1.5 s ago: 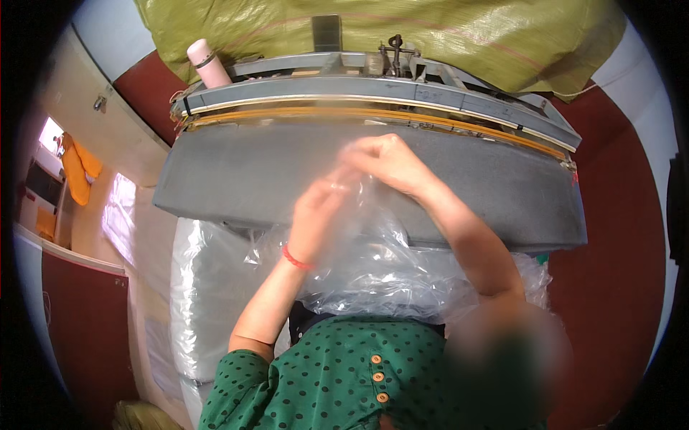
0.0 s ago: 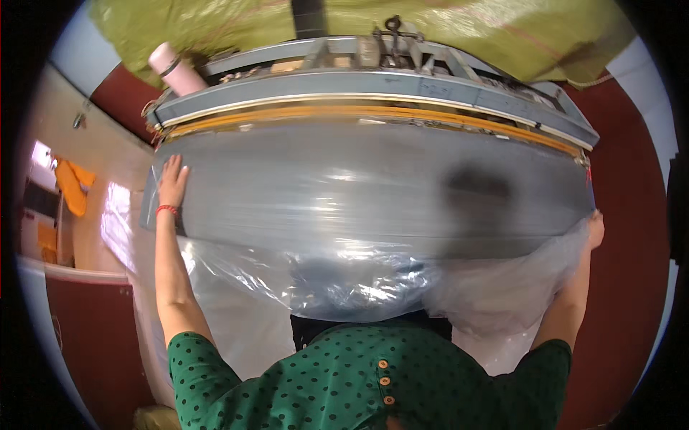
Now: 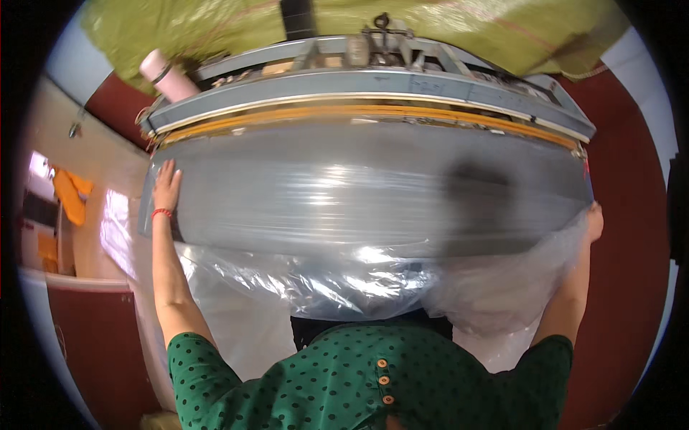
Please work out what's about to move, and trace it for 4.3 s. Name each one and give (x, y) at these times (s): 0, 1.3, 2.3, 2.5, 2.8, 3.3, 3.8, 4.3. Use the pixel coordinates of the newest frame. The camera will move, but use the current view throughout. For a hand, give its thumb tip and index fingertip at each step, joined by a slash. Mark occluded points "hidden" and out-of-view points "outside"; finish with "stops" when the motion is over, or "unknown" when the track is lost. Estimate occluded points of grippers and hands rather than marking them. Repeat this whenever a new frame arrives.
large clear plastic bag: (371, 220) (442, 255) (376, 248) (381, 241) (376, 238) (379, 235) (390, 237) (403, 210)
left hand: (183, 171)/(176, 159) (391, 327)/(409, 289) (230, 230)/(233, 199) (197, 215)/(187, 185) (280, 202)/(280, 174) (282, 187)/(276, 174) (279, 174)/(274, 169) (209, 128)/(213, 134)
right hand: (596, 205)/(596, 206) (593, 200)/(592, 203) (593, 198)/(593, 203) (593, 196)/(593, 201) (594, 197)/(594, 203) (594, 195)/(594, 200) (618, 214)/(613, 210) (564, 140)/(563, 143)

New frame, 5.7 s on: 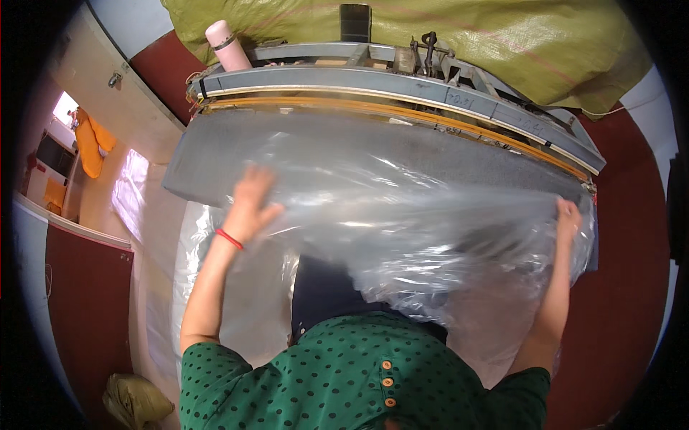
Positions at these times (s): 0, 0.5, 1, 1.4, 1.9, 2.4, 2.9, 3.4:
large clear plastic bag: (415, 231) (428, 246) (422, 245) (436, 237) (438, 232) (435, 227) (441, 214) (434, 200)
left hand: (278, 208)/(274, 178) (276, 171)/(272, 154) (295, 206)/(291, 198) (325, 167)/(324, 170) (309, 135)/(305, 126) (310, 132)/(295, 113) (276, 106)/(279, 112) (253, 99)/(254, 103)
right hand: (561, 200)/(562, 204) (589, 230)/(590, 234) (589, 231)/(591, 235) (589, 231)/(591, 236) (589, 232)/(590, 237) (589, 232)/(589, 237) (586, 202)/(585, 202) (570, 169)/(570, 172)

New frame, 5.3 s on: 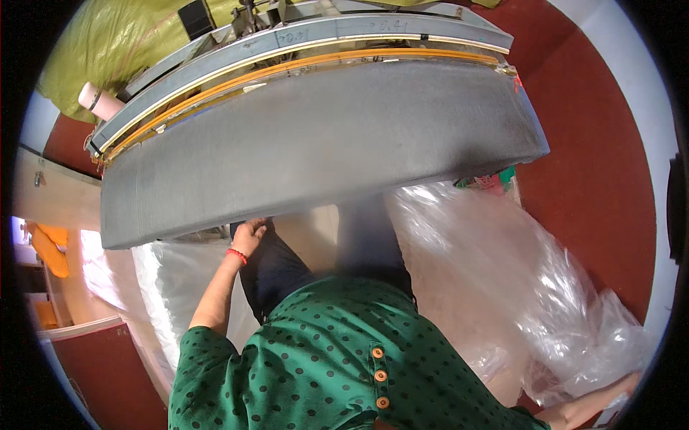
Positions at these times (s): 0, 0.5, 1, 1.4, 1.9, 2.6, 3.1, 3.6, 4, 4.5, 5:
large clear plastic bag: (527, 296) (543, 249) hidden hidden hidden hidden hidden hidden hidden hidden hidden
large clear plastic bag: hidden (193, 295) (193, 300) (178, 294) (184, 291) (221, 242) (225, 201) (269, 150) (288, 159) (285, 155) (242, 213)
left hand: (264, 230)/(264, 221) (202, 247)/(195, 241) (165, 310)/(165, 310) (246, 262)/(242, 260) (269, 233)/(257, 221) (104, 231)/(107, 223) (133, 192)/(126, 192) (142, 165)/(134, 158) (122, 191)/(114, 185) (123, 184)/(117, 179) (131, 277)/(125, 273)
right hand: (604, 380)/(609, 378) (493, 225)/(498, 221) (398, 206)/(396, 195) (270, 262)/(247, 231) (356, 237)/(347, 215) (555, 156)/(554, 147) (464, 143)/(464, 134) (514, 60)/(515, 49) (488, 128)/(504, 114) (494, 117)/(512, 109) (478, 97)/(482, 86)

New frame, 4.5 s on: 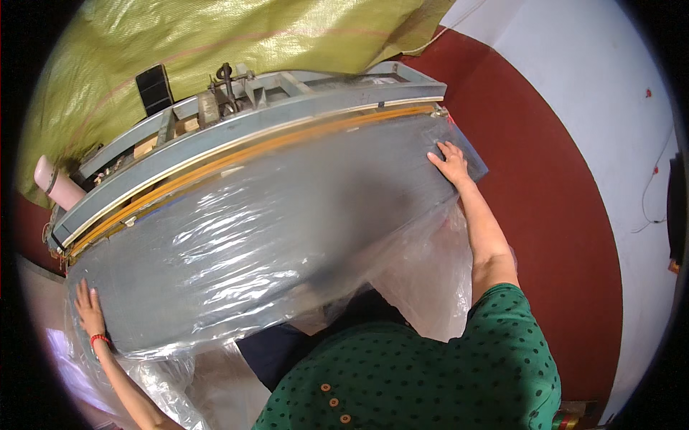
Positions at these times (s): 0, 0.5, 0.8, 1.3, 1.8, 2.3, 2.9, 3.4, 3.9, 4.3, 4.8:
large clear plastic bag: (269, 242) (212, 306) (185, 372) (187, 381) (181, 417) (215, 363) (363, 233) (367, 215) (346, 223) (339, 228) (253, 290)
left hand: (84, 296)/(74, 289) (130, 401)/(121, 397) outside outside (146, 427)/(145, 424) unknown
right hand: (429, 156)/(440, 143) (411, 142)/(412, 131) (394, 109)/(397, 97) (368, 108)/(369, 92) (212, 333)/(186, 321) (337, 292)/(336, 286) (469, 137)/(477, 129) (454, 136)/(464, 127) (433, 145)/(438, 143) (427, 140)/(432, 141) (467, 145)/(469, 142)

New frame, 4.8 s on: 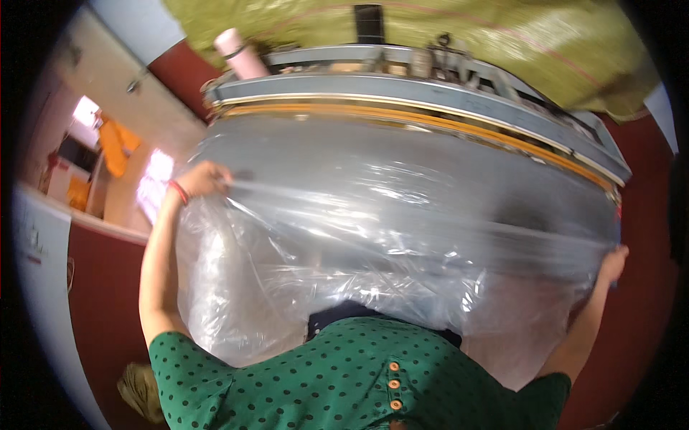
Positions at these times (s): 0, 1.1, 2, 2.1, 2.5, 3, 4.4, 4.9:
large clear plastic bag: (371, 236) (374, 235) (426, 206) (432, 205) (427, 203) (410, 218) (413, 247) (460, 241)
left hand: (220, 192)/(223, 188) (270, 149)/(266, 139) (228, 116)/(228, 122) (230, 114)/(230, 120) (208, 123)/(215, 125) (250, 128)/(250, 133) (170, 136)/(167, 132) (232, 130)/(225, 129)
right hand: (615, 247)/(618, 244) (629, 262)/(626, 261) (601, 184)/(600, 187) (601, 184)/(601, 186) (604, 181)/(603, 182) (629, 229)/(629, 229) (627, 252)/(626, 254) (615, 241)/(616, 245)

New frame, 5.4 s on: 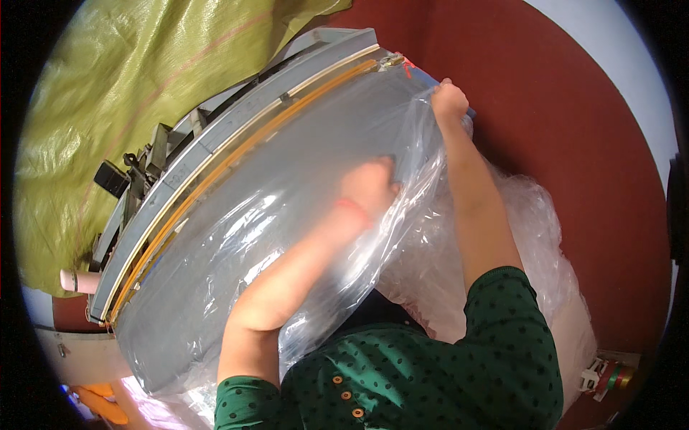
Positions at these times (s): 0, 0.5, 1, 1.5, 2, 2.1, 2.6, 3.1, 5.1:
large clear plastic bag: (301, 242) (280, 281) (238, 292) (248, 287) (258, 285) (259, 285) (256, 267) (255, 251) (273, 274)
left hand: (398, 183)/(388, 174) (236, 362)/(240, 354) (155, 351)/(141, 341) (175, 309)/(156, 292) (161, 295)/(157, 297) (158, 292)/(155, 295) (123, 299)/(130, 301) (123, 296)/(128, 302) (162, 287)/(160, 287)
right hand: (439, 88)/(446, 89) (445, 85)/(449, 82) (443, 83)/(449, 83) (445, 82)/(451, 82) (465, 79)/(466, 78) (479, 76)/(478, 76) (430, 60)/(429, 63) (380, 61)/(386, 64) (423, 84)/(424, 88)

